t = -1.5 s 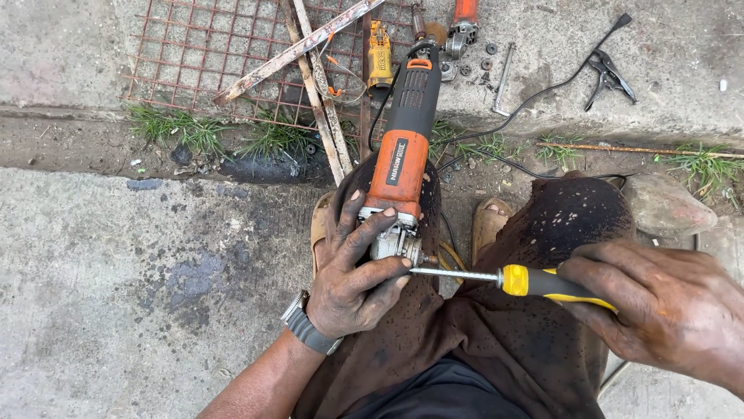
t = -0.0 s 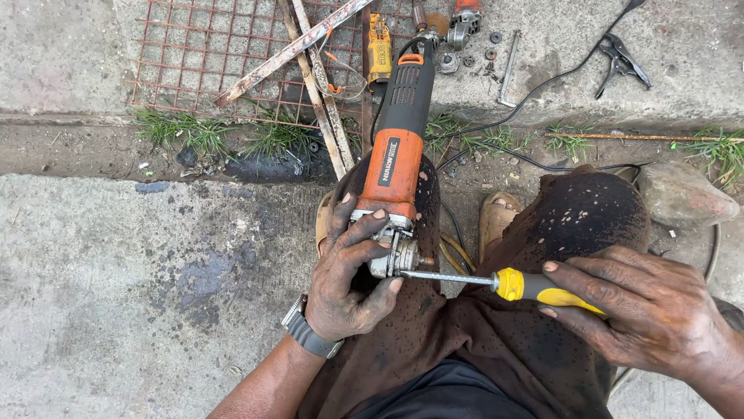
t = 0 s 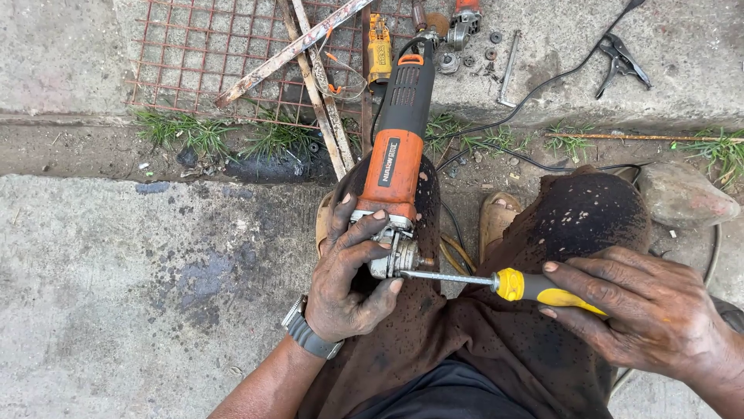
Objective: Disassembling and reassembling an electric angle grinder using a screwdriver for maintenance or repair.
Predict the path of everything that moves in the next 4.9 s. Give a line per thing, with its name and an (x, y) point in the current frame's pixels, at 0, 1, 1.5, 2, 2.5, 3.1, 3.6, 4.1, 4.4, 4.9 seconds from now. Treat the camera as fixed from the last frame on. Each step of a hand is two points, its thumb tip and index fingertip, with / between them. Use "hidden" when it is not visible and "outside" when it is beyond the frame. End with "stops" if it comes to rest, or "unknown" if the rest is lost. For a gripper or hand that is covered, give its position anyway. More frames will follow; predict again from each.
yellow and black screwdriver: (511, 284) (546, 264) (544, 266) (542, 268) (512, 281) (513, 283) (512, 284) (512, 283) (517, 277) (513, 285)
left hand: (399, 282)/(386, 254) (394, 273)/(399, 262) (405, 277)/(398, 265) (402, 271)/(402, 262) (399, 277)/(379, 260) (403, 278)/(384, 260) stops
right hand: (559, 311)/(553, 266) (573, 288)/(575, 263) unknown

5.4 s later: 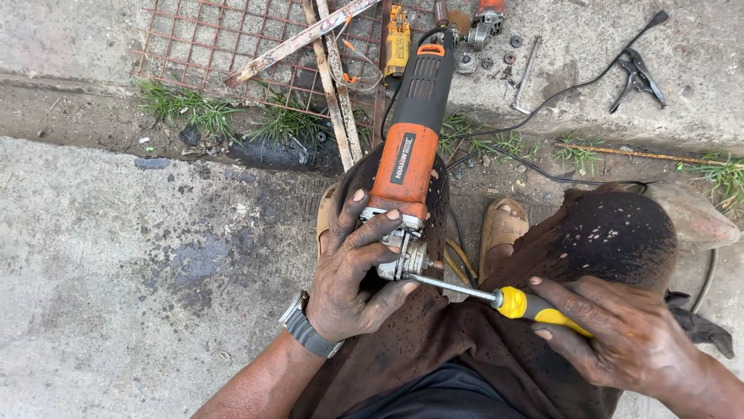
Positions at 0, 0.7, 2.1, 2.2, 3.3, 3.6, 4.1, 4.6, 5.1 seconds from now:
yellow and black screwdriver: (513, 303) (526, 288) (516, 306) stops
left hand: (414, 281)/(394, 259) (417, 279)/(399, 262) (416, 281)/(395, 265) (415, 281)/(395, 263) (415, 289)/(393, 267) (417, 286)/(400, 262) (416, 291)/(396, 266) (418, 290)/(402, 272) (420, 290)/(404, 268)
right hand: (549, 329)/(542, 278) (566, 311)/(560, 266) (559, 334)/(541, 306) (560, 328)/(540, 307) (557, 338)/(552, 300) (562, 339)/(549, 304) (565, 344)/(567, 299) (573, 336)/(559, 310) (562, 337)/(574, 301)

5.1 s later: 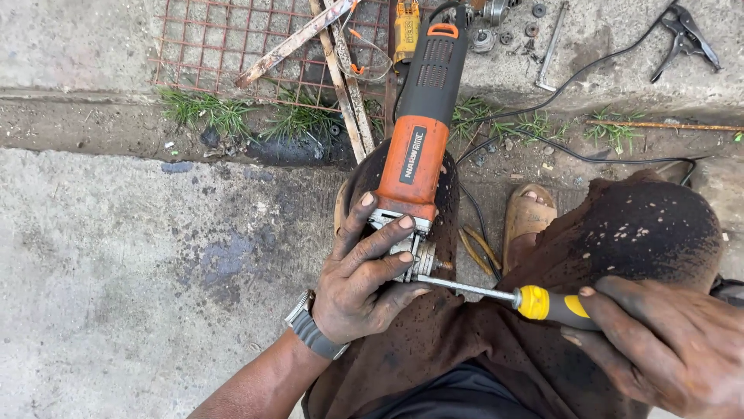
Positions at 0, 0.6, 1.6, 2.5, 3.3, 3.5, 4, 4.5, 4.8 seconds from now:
yellow and black screwdriver: (535, 303) (528, 300) (526, 301) (538, 303) (536, 290) (530, 301) (535, 297) (525, 305) (578, 263)
left hand: (426, 288)/(407, 267) (423, 289)/(405, 265) (419, 294)/(398, 269) (427, 289)/(407, 269) (428, 287)/(411, 264) (426, 285)/(409, 265) (426, 287)/(408, 262) (425, 288)/(408, 265) (407, 276)/(423, 240)
right hand: (579, 335)/(591, 298) (575, 332)/(581, 290) (572, 326)/(575, 299) (595, 328)/(578, 298) (580, 316)/(577, 272) (574, 330)/(561, 309) (576, 319)/(569, 281) (571, 319)/(551, 323) (615, 305)/(594, 282)

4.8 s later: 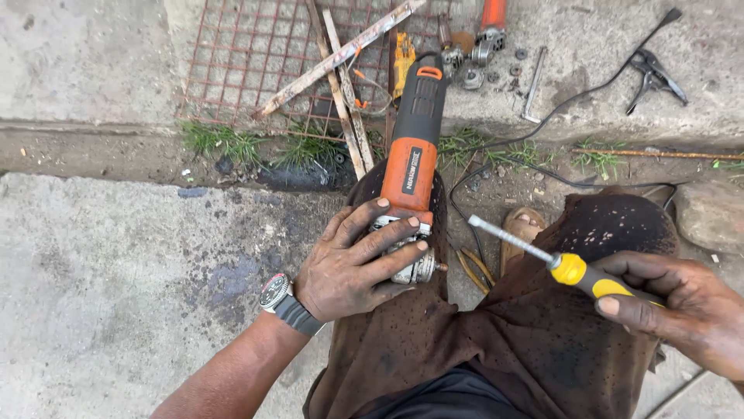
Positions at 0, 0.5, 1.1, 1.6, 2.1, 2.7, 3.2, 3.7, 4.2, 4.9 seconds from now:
orange and black angle grinder: (412, 164) (415, 173) (466, 275) (479, 291) (485, 296) (486, 298) (485, 303) (481, 301) (483, 301) (483, 294)
yellow and black screwdriver: (570, 270) (486, 190) (535, 240) (594, 354) (606, 356) (616, 356) (620, 351) (614, 349) (605, 344) (611, 336)
left hand: (406, 283)/(420, 247) (428, 278)/(410, 212) (517, 305)/(497, 233) (503, 331)/(505, 273) (507, 339)/(514, 281) (509, 340)/(516, 284) (507, 340)/(514, 292) (502, 336)/(511, 288) (502, 339)/(506, 284) (503, 334)/(506, 280)
right hand: (606, 310)/(585, 288) (492, 240)/(485, 206) (537, 295)/(520, 259) (601, 397)/(628, 367) (635, 407)/(653, 362) (675, 411)/(661, 362) (653, 386)/(654, 339) (659, 382)/(630, 353) (642, 385)/(631, 349) (641, 367)/(637, 343)

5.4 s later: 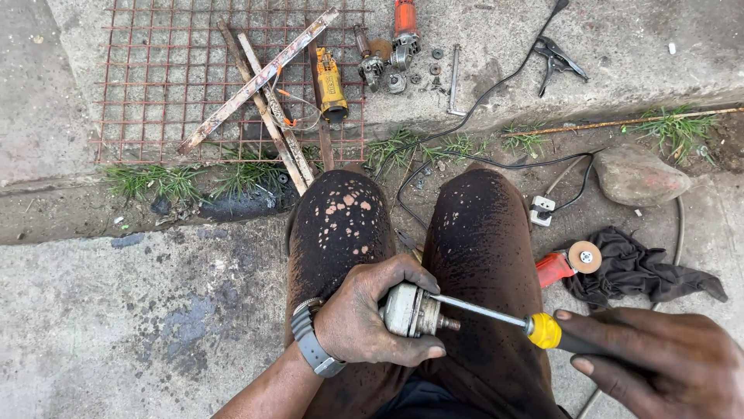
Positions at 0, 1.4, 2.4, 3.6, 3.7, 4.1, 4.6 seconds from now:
orange and black angle grinder: (410, 314) (411, 313) (401, 317) (394, 339) stops
yellow and black screwdriver: (546, 331) (542, 319) (535, 318) (492, 322) (488, 321) (493, 320) (504, 320)
left hand: (433, 351)/(428, 294) (433, 351)/(432, 293) (412, 349)/(404, 285) (373, 382)/(368, 302) (372, 382)/(368, 303) (375, 385)/(374, 311) (384, 390)/(379, 320)
right hand: (580, 366)/(567, 320) (583, 353)/(561, 310) (570, 350)/(562, 305) (543, 355)/(519, 301) (541, 354)/(517, 299) (543, 352)/(518, 306) (542, 339)/(525, 309)

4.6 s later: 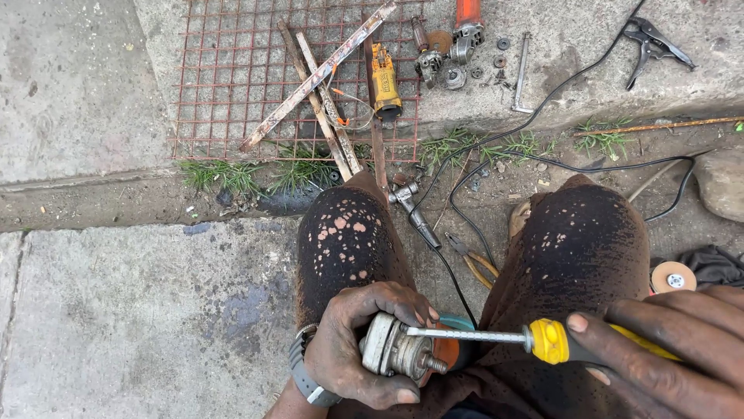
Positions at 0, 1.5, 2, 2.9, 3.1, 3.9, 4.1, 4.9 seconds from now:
orange and black angle grinder: (421, 349) (410, 337) (415, 329) (412, 330) (417, 326) (413, 327) (412, 327) (426, 330)
yellow and black screwdriver: (550, 341) (593, 364) (589, 356) (589, 359) (587, 349) (579, 354) (580, 357) (638, 317)
left hand: (411, 397)/(412, 326) (434, 377)/(426, 316) (438, 370)/(430, 311) (437, 372)/(428, 316) (440, 365)/(435, 309) (436, 367)/(425, 312) (437, 364)/(424, 310) (431, 364)/(434, 301)
right hand: (593, 367)/(576, 332) (607, 403)/(634, 362) (629, 399)/(596, 361) (641, 388)/(604, 351) (616, 385)/(596, 360) (621, 395)/(589, 364) (624, 387)/(595, 353) (679, 370)/(650, 319)

